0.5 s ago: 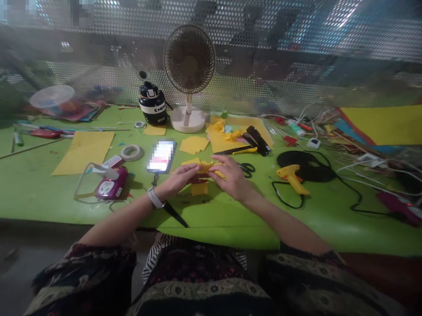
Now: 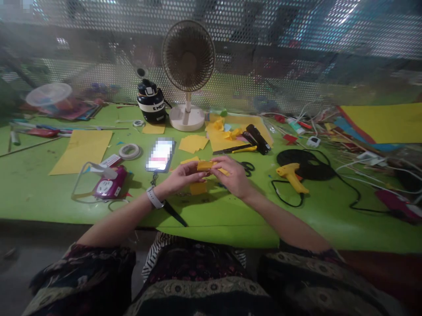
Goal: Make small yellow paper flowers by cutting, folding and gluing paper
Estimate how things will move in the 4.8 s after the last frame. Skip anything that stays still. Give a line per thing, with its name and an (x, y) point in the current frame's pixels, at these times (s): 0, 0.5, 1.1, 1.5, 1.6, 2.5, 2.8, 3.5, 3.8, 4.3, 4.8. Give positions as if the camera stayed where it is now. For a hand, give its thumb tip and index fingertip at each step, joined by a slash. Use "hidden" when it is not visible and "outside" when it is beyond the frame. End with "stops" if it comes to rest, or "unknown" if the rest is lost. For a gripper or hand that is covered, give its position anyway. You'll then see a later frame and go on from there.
small yellow paper square: (205, 166) (217, 166) (221, 168) (205, 172) (207, 170) (204, 171) (205, 171) (204, 169) stops
left hand: (205, 174)/(209, 166) (198, 164)/(200, 160) (196, 160)/(200, 164) (203, 170)/(205, 172) (203, 170)/(205, 172) (205, 176)/(208, 171) (205, 175)/(208, 172) (204, 173)/(207, 167) (205, 175)/(207, 164) (204, 175)/(204, 162) (200, 168)/(198, 156)
right hand: (211, 169)/(210, 170) (220, 173)/(227, 173) (222, 164)/(227, 166) (209, 177)/(207, 178) (208, 177)/(207, 176) (208, 171)/(211, 174) (209, 170)/(211, 174) (208, 169)/(215, 169) (207, 171)/(214, 175) (205, 177)/(211, 179) (212, 172)/(214, 173)

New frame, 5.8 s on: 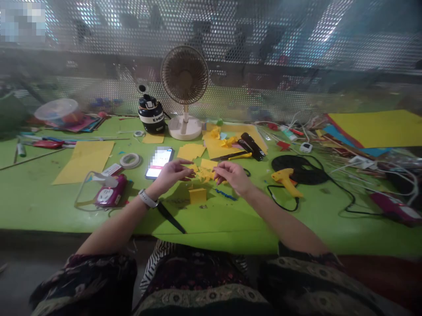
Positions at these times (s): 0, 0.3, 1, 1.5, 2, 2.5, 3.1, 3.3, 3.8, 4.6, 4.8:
small yellow paper square: (208, 164) (220, 158) (220, 171) (219, 173) hidden hidden hidden hidden hidden hidden hidden
small yellow paper piece: (189, 168) (189, 168) (188, 171) (188, 168) (205, 173) (200, 170) (203, 175) (203, 176) (204, 179) stops
left hand: (194, 171)/(193, 164) (192, 171)/(191, 165) (188, 175)/(188, 164) (184, 172)/(189, 162) (199, 178)/(201, 166) (198, 171)/(196, 176) (203, 180)/(203, 182) (203, 182)/(206, 182) (205, 183)/(207, 184) (206, 186)/(206, 189) (207, 188)/(205, 191)
right hand: (211, 169)/(215, 173) (221, 163)/(224, 165) (224, 174)/(227, 175) (227, 176)/(230, 180) (209, 174)/(212, 175) (206, 178)/(209, 182) (206, 178)/(206, 179) (205, 177)/(207, 178) (204, 177)/(208, 179) (205, 178)/(212, 183) (205, 179)/(212, 184)

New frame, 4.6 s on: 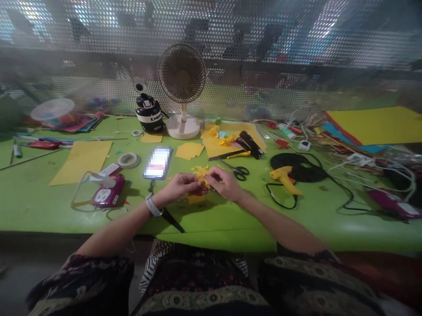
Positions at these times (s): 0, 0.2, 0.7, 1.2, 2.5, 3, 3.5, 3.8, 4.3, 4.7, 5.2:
black scissors: (237, 171) (237, 171) (237, 171) (237, 172) (210, 177) stops
small yellow paper piece: (202, 178) (202, 180) (201, 175) (191, 166) stops
left hand: (204, 185)/(204, 188) (205, 187)/(203, 191) (200, 178)/(198, 180) (194, 169)/(191, 172) (190, 164)/(187, 167) stops
right hand: (203, 177)/(210, 182) (203, 178)/(210, 183) (201, 178)/(209, 186) (236, 170)/(237, 171) (206, 191)/(213, 182) (203, 189)/(212, 183) (202, 191)/(211, 183) (201, 189)/(212, 182) (201, 187)/(212, 183) stops

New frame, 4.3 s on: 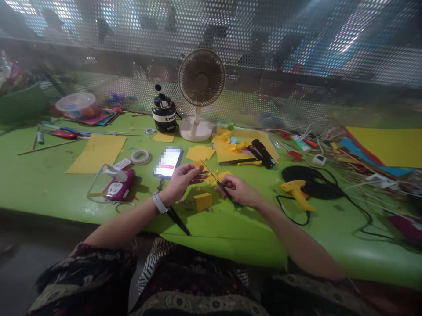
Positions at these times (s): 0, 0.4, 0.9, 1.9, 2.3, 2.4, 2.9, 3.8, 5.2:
black scissors: (220, 184) (220, 184) (220, 185) (221, 185) (220, 185) (220, 185) (220, 185) (241, 165) (246, 176)
small yellow paper square: (229, 178) (229, 178) (229, 178) (229, 178) (229, 178) (229, 178) (229, 178) (229, 178) (216, 176)
left hand: (204, 168)/(200, 170) (203, 168)/(200, 170) (204, 169)/(200, 170) (203, 167)/(200, 169) (204, 169)/(202, 171) (203, 169)/(201, 170) (203, 168)/(201, 170) (197, 167)/(196, 161) (208, 175)/(209, 175)
right hand: (212, 192)/(222, 188) (212, 192)/(222, 189) (212, 189)/(222, 189) (211, 191)/(222, 191) (211, 189)/(221, 191) (211, 188)/(221, 191) (211, 189)/(221, 192) (235, 169)/(242, 171) (217, 181)/(223, 183)

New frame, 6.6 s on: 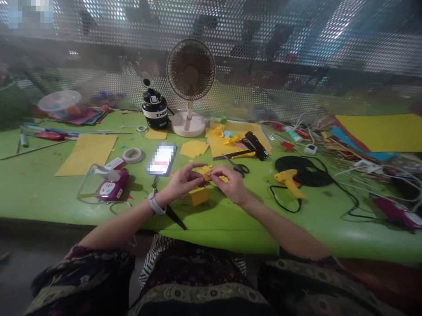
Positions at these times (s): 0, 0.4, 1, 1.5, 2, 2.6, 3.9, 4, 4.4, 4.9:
left hand: (206, 181)/(206, 166) (205, 180)/(206, 167) (205, 182)/(206, 168) (205, 182)/(206, 167) (207, 184)/(207, 170) (209, 182)/(204, 188) (206, 178)/(202, 180) (205, 177)/(201, 179) (204, 172)/(200, 174) (201, 169)/(198, 171)
right hand: (209, 175)/(209, 177) (208, 177)/(208, 178) (209, 178)/(209, 179) (210, 174)/(212, 172) (207, 176)/(214, 185) (207, 177)/(213, 185) (209, 176)/(213, 185) (218, 172)/(220, 177) (240, 173)/(242, 169) (244, 175)/(245, 173)

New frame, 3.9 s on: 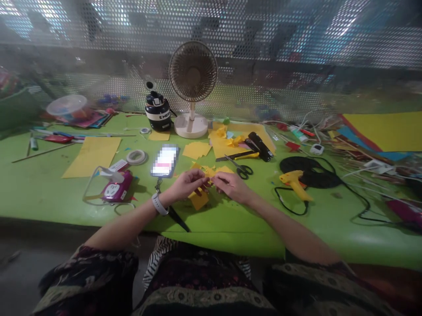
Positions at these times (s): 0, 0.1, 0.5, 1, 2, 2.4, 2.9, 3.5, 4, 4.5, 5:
black scissors: (241, 169) (241, 169) (239, 168) (241, 169) (216, 180) stops
small yellow paper square: (209, 178) (206, 177) (204, 175) (202, 172) (201, 165) stops
left hand: (209, 180)/(205, 181) (208, 179)/(204, 181) (206, 174)/(203, 176) (203, 171)/(201, 172) (196, 164)/(194, 165) (197, 165)/(195, 166) stops
right hand: (212, 178)/(216, 187) (221, 173)/(224, 179) (243, 174)/(246, 171) (247, 176)/(248, 175) (209, 190)/(217, 184) (208, 190)/(214, 185) (207, 189)/(214, 186) (207, 186)/(214, 186) stops

